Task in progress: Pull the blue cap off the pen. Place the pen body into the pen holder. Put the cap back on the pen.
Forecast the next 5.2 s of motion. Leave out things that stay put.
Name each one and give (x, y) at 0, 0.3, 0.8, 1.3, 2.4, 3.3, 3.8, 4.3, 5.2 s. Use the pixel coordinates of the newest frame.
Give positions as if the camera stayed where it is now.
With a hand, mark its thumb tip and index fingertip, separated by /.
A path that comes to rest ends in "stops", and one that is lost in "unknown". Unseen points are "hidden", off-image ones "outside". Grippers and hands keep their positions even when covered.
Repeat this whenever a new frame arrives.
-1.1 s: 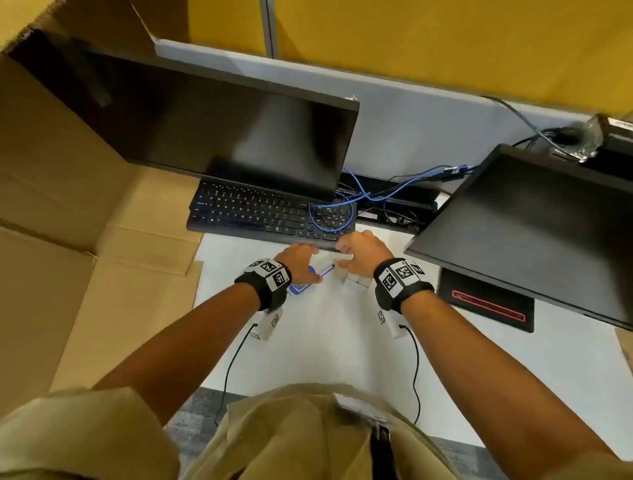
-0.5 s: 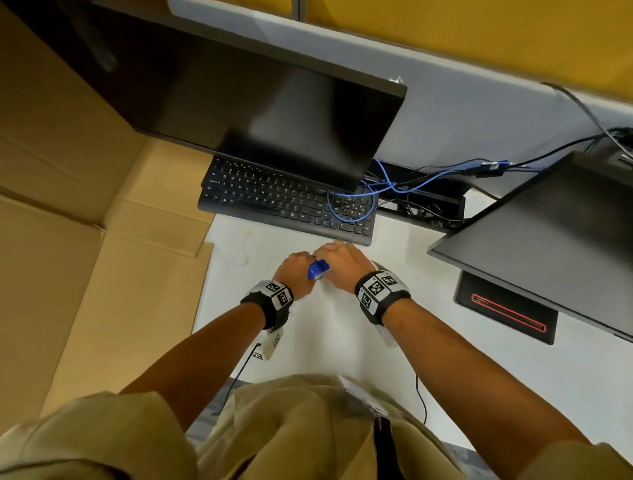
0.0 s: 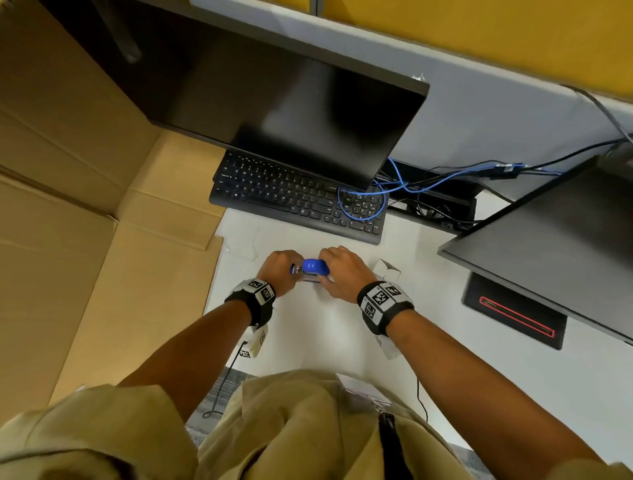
blue and white stapler: (312, 269) (321, 275) (324, 283) (333, 286) (355, 296) (355, 296) (355, 296) (355, 296) (348, 295)
small box of staples: (386, 270) (386, 270) (386, 270) (378, 271) (375, 274) (363, 270) (370, 265) stops
strip of staples: hidden hidden hidden hidden hidden hidden hidden (365, 257) (339, 289)
left hand: (304, 277)/(304, 268) (303, 276)/(303, 267) (302, 277)/(301, 268) (302, 277)/(302, 273) (357, 278)/(375, 274) (354, 277)/(355, 272) (364, 268)/(369, 246) (362, 259)/(367, 251) (327, 286)/(328, 284)
right hand: (324, 278)/(324, 266) (353, 279)/(346, 271) (371, 298)/(367, 299) (377, 287)/(380, 284) (381, 282)/(379, 284) (366, 274)/(369, 276) (373, 268)/(369, 269) (370, 264)/(370, 258) (346, 294)/(343, 290)

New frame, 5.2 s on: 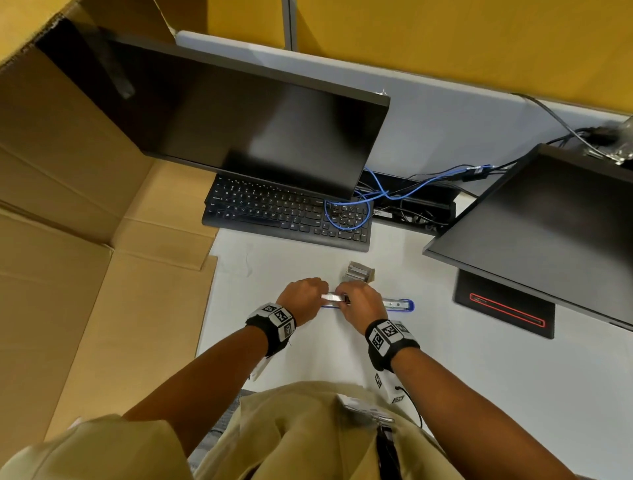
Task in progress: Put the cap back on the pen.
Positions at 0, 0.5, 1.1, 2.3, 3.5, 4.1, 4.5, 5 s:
blue and white stapler: (342, 302) (344, 303) (351, 301) (344, 299) (337, 297) (320, 279) (319, 272) (321, 273)
small box of staples: (360, 272) (360, 272) (360, 272) (360, 272) (356, 273) (375, 275) (382, 281) (382, 281)
left hand: (321, 295)/(321, 292) (323, 299)/(320, 299) (321, 301)/(327, 300) (321, 299)/(327, 281) (327, 299)/(326, 290) (304, 282)/(304, 273) (303, 274)/(303, 265) (302, 271)/(307, 259)
right hand: (339, 301)/(337, 297) (336, 298)/(336, 296) (366, 306)/(362, 303) (368, 301)/(365, 284) (361, 288)/(365, 264) (392, 286)/(383, 270) (399, 289)/(391, 276) (390, 290)/(394, 265)

